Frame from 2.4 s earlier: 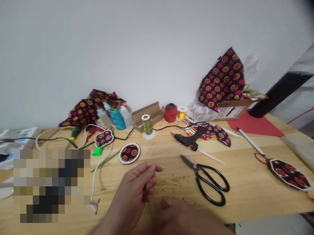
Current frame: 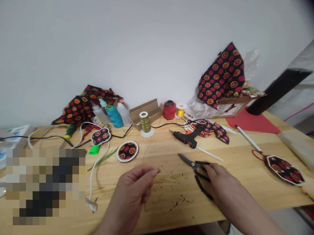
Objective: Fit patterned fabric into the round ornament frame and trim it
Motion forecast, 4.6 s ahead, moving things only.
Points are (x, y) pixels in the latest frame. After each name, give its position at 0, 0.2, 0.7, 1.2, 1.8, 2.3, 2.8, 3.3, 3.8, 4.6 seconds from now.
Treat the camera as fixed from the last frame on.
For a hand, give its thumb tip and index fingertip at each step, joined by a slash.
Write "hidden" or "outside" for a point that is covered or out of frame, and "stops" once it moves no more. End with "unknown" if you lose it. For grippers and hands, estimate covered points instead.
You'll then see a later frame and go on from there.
black-handled scissors: (201, 173) (200, 172) (190, 200) (186, 196) (186, 196) (187, 196) (196, 196) (204, 179) (215, 171) (222, 175)
thin green-gold thread: (159, 171) (157, 170) (158, 169) (161, 173) (161, 173) (162, 173) (163, 175) (161, 173) (161, 172) (169, 184)
left hand: (158, 169)/(157, 172) (156, 169)/(156, 171) (157, 170)/(157, 171) (161, 176)/(165, 172) (162, 177)/(166, 171) (162, 176)/(165, 173) (164, 177)/(165, 187) (158, 172)/(159, 175) (159, 171)/(161, 173) (166, 187)/(171, 194)
right hand: (215, 181)/(201, 171) (208, 180)/(200, 173) (196, 224)/(192, 219) (187, 214)/(188, 215) (185, 217)/(189, 215) (184, 212)/(188, 217) (191, 205)/(186, 211) (198, 182)/(210, 186) (223, 174)/(219, 176) (169, 179)/(165, 177)

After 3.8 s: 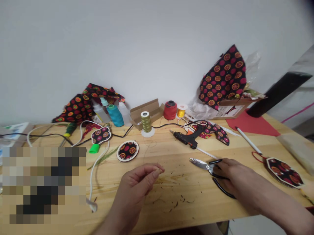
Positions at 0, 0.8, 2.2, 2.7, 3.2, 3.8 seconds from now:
black-handled scissors: (215, 172) (223, 176) stops
thin green-gold thread: (162, 172) (170, 184) (167, 171) (169, 173) (171, 173) (171, 168)
left hand: (160, 171)/(162, 173) (168, 187)/(172, 194) (174, 169)/(172, 174) (173, 172)/(174, 175) (174, 172)/(176, 174) (174, 169)/(181, 171)
right hand: (223, 176)/(219, 177) (170, 179)/(166, 177) (169, 170)/(169, 171) (169, 173)/(171, 168) (170, 174)/(172, 174) (175, 166)/(179, 173)

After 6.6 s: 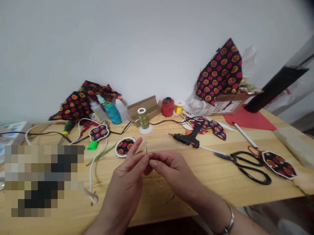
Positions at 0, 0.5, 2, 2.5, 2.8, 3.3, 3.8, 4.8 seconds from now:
thin green-gold thread: (148, 155) (148, 161) (155, 173) (156, 171) (147, 171) (157, 173) (156, 174) (152, 171)
left hand: (148, 155)/(150, 153) (134, 154)/(137, 153) (153, 174)/(158, 163) (134, 163)/(132, 154) (124, 162)/(128, 168) (158, 178)/(158, 158) (154, 177)/(161, 173) (149, 170)/(152, 173)
right hand: (149, 163)/(138, 163) (161, 164)/(164, 170) (161, 171)/(160, 185) (166, 162)/(165, 173) (166, 162)/(164, 171) (160, 167)/(159, 179) (159, 171)/(161, 181) (220, 153)/(217, 148)

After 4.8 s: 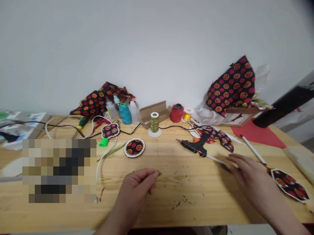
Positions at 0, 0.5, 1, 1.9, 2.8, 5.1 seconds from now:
black-handled scissors: (248, 178) (247, 177) (228, 171) (189, 158) (183, 201) (231, 188)
black hot glue gun: (197, 146) (197, 146) (197, 146) (184, 150) (193, 148) (193, 148)
thin green-gold thread: (162, 174) (161, 172) (159, 168) (158, 169) (159, 170) (156, 173)
left hand: (160, 173)/(161, 177) (159, 169)/(160, 173) (157, 167)/(159, 169) (155, 168)/(157, 170) (158, 171)/(159, 176) (153, 170)/(154, 173)
right hand: (229, 165)/(225, 159) (256, 182)/(246, 174) unknown

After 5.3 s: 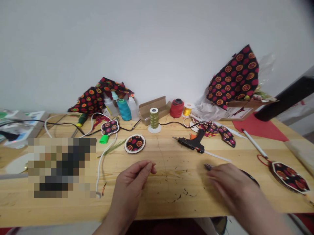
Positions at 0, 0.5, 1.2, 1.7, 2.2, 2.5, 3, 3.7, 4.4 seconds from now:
thin green-gold thread: (156, 168) (158, 172) (155, 171) (154, 171) (149, 172) (150, 166) (148, 164) (149, 155) (134, 133)
left hand: (152, 165)/(154, 166) (146, 167)/(149, 168) (154, 174)/(160, 172) (145, 168)/(149, 167) (139, 167)/(145, 167) (145, 163)/(150, 162) (148, 163)/(151, 161) (140, 159)/(146, 156) (128, 150)/(130, 152)
right hand: (212, 179)/(206, 177) (167, 190)/(169, 194) (160, 165)/(159, 173) (164, 174)/(162, 177) (161, 174)/(160, 181) (155, 164)/(157, 169) (152, 165)/(153, 169) (153, 154)/(156, 151) (147, 110)/(149, 107)

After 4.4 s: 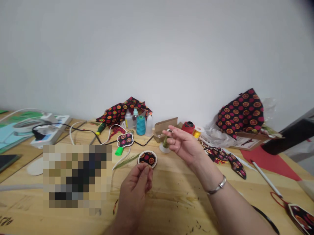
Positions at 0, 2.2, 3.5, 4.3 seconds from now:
black hot glue gun: (206, 168) (206, 168) (216, 162) (214, 151)
thin green-gold thread: (157, 150) (178, 180) (162, 185) (170, 184)
left hand: (152, 166)/(150, 168) (145, 186)/(144, 187) (162, 184)/(157, 184) (169, 181)/(167, 186)
right hand: (171, 131)/(171, 128) (221, 173)/(224, 179) (228, 171)/(225, 168) (205, 155)/(203, 155)

